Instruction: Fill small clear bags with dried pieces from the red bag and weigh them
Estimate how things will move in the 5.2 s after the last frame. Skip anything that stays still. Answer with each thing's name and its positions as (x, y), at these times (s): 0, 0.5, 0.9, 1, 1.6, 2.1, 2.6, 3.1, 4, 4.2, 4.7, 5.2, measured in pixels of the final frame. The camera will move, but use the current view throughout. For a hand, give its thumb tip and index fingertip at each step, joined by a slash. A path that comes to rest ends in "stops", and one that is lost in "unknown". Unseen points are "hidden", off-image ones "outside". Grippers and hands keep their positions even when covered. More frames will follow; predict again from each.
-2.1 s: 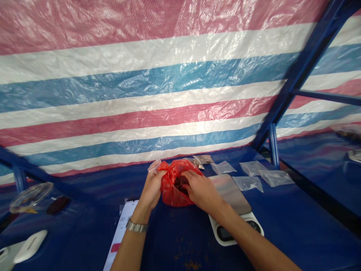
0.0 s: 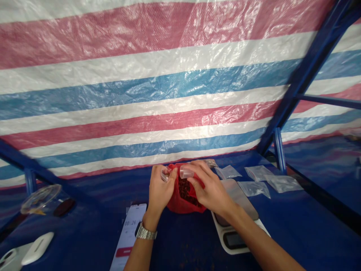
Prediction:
red plastic bag of dried pieces: (184, 192) (181, 194) (189, 191) (189, 188) (188, 190) (181, 195) (181, 195) (181, 195) (179, 184) (180, 185) (183, 194) (183, 194)
small clear zip bag: (165, 175) (166, 177) (166, 175) (166, 173) (167, 174) (177, 178) (173, 179) (168, 180) (171, 179) (165, 177) (181, 181) (177, 181)
small clear scoop cup: (186, 173) (186, 187) (186, 186) (186, 186) (186, 186) hidden hidden hidden (184, 187) (182, 184) (182, 177) (186, 168)
left hand: (174, 170)/(170, 176) (173, 172)/(168, 177) (171, 172)/(168, 177) (171, 171)/(168, 176) (174, 171)/(172, 171) (181, 178)/(178, 171) (177, 175)/(175, 171) (173, 174)/(173, 172) (174, 183)/(175, 176) (166, 178)/(166, 177) (182, 177)/(184, 177) (179, 177)/(179, 178)
right hand: (192, 180)/(181, 171) (193, 188)/(181, 183) (174, 259)/(171, 254) outside/(175, 264) outside (185, 185)/(178, 183) (185, 183)/(177, 175) (188, 187)/(182, 186) (191, 189)/(181, 186) (190, 185)/(182, 181) (191, 178)/(180, 173) (192, 174)/(184, 166)

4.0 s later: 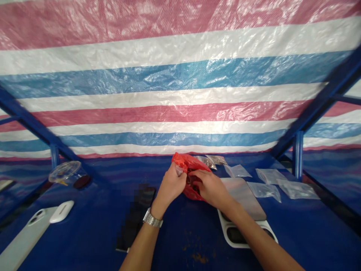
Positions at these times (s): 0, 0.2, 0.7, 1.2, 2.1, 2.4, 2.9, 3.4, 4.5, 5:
red plastic bag of dried pieces: (189, 175) (190, 176) (195, 184) (195, 184) (195, 184) (194, 180) (195, 181) (196, 184) stops
small clear zip bag: (179, 170) (174, 167) (189, 173) (185, 172) (176, 168) (183, 173) (173, 166) (187, 172) (186, 167) (179, 164)
small clear scoop cup: (191, 179) (190, 176) (193, 169) (197, 161) (198, 172) (196, 172) (192, 173) (192, 168) hidden hidden
left hand: (182, 174)/(184, 168) (175, 168)/(175, 167) (191, 170)/(192, 169) (187, 169)/(188, 169) (179, 167)/(179, 167) (182, 174)/(180, 171) (175, 167)/(175, 166) (190, 170)/(192, 169) (190, 170)/(182, 156) (181, 168)/(179, 165)
right hand: (198, 182)/(189, 177) (198, 178)/(190, 173) (200, 171)/(190, 165) (203, 167)/(195, 159) (202, 173)/(194, 167) (199, 174)/(192, 172) (198, 175)/(191, 170) (202, 172)/(189, 166) (197, 171)/(193, 171) (197, 170)/(192, 170)

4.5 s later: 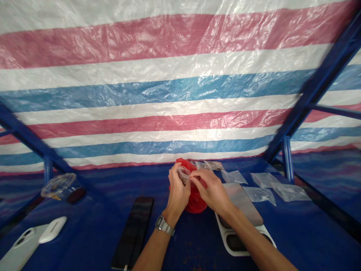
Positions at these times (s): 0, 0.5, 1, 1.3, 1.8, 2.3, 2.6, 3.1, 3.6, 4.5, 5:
red plastic bag of dried pieces: (193, 191) (193, 191) (188, 191) (191, 193) (193, 201) (194, 190) (193, 182) (193, 187) (194, 184) (192, 185) (198, 192)
small clear zip bag: (184, 174) (177, 171) (180, 173) (178, 172) (184, 174) (178, 170) (163, 167) (177, 174) (176, 173) (172, 170) (185, 176)
small clear scoop cup: hidden hidden (190, 186) (189, 191) (192, 191) (202, 175) (206, 170) (197, 183) (196, 181) (193, 178) (196, 169)
left hand: (188, 177)/(179, 163) (179, 175)/(177, 172) (185, 179)/(181, 178) (185, 175)/(184, 174) (189, 180)/(190, 175) (187, 171)/(187, 168) (173, 165)/(171, 170) (178, 179)/(174, 176) (185, 173)/(180, 174) (179, 170)/(177, 172) (183, 180)/(187, 174)
right hand: (194, 177)/(190, 178) (195, 177)/(189, 177) (191, 191)/(188, 187) (196, 196)/(187, 191) (196, 195)/(187, 188) (206, 179)/(199, 173) (208, 175)/(201, 169) (206, 190)/(194, 184) (202, 193)/(189, 183) (199, 183)/(190, 177) (201, 174)/(195, 165)

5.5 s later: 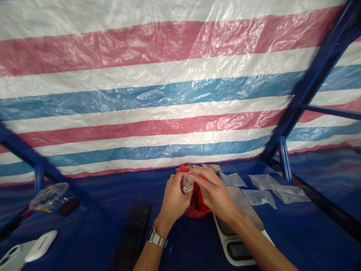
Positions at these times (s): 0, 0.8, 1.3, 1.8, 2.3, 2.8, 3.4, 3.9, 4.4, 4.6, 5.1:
small clear zip bag: (186, 184) (183, 187) (175, 182) (176, 182) (186, 184) (185, 182) (182, 182) (208, 182) (236, 205) stops
small clear scoop cup: (190, 178) (196, 185) (199, 189) (193, 195) (195, 179) (193, 175) (195, 200) stops
left hand: (187, 187)/(190, 178) (186, 192)/(184, 187) (178, 186)/(176, 185) (180, 184)/(178, 184) (188, 187)/(189, 181) (189, 183)/(188, 180) (184, 185)/(179, 172) (209, 201)/(198, 171) (188, 189)/(191, 180) (184, 187)/(187, 183) (179, 182)/(180, 171)
right hand: (200, 183)/(185, 175) (201, 202)/(187, 195) (204, 193)/(193, 190) (198, 201)/(190, 199) (198, 181)/(192, 176) (200, 180)/(191, 172) (191, 194)/(191, 189) (212, 165)/(211, 167) (220, 188)/(217, 187) (221, 175)/(216, 172) (224, 171)/(221, 172)

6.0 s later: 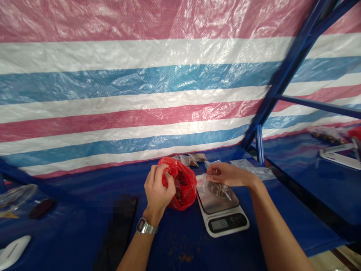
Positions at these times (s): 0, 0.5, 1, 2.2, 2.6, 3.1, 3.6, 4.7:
small clear zip bag: (217, 187) (212, 178) (187, 179) (200, 176) (212, 184) stops
left hand: (165, 173)/(169, 168) (165, 173)/(170, 170) (184, 181)/(180, 166) (177, 171)/(173, 159) (174, 170)/(175, 161) (171, 173)/(174, 166) (173, 176)/(177, 169) (169, 176)/(173, 169)
right hand: (205, 179)/(209, 179) (206, 171)/(208, 175) (184, 168)/(183, 171) (196, 166)/(193, 166) (203, 170)/(196, 167) (207, 154)/(206, 154) (212, 154)/(210, 153) (211, 154)/(207, 155)

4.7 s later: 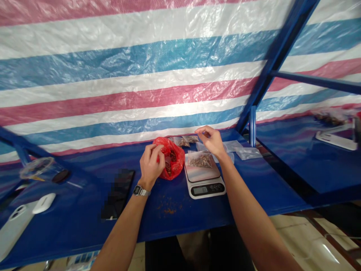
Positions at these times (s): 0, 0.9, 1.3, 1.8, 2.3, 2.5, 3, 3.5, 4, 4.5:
small clear zip bag: (199, 161) (199, 161) (199, 162) (170, 152) (157, 148) (162, 152) (151, 148) (151, 149) (165, 152) (160, 151)
small clear scoop cup: (168, 160) (168, 160) hidden hidden hidden (174, 155) (176, 156) (171, 160) (168, 144) (167, 143)
left hand: (159, 152)/(162, 146) (158, 153)/(164, 147) (160, 152)/(165, 150) (176, 156)/(173, 147) (159, 152)/(157, 151) (165, 158)/(163, 152) (157, 151)/(157, 150) (156, 152)/(154, 147) (167, 157)/(166, 153) (164, 154)/(162, 152)
right hand: (199, 134)/(195, 135) (195, 141)/(192, 144) (192, 154)/(193, 156) (173, 147)/(174, 148) (169, 164)/(165, 164) (172, 160)/(172, 156) (177, 158)/(172, 155) (171, 164)/(166, 161) (168, 150)/(165, 142) (169, 149)/(164, 142)

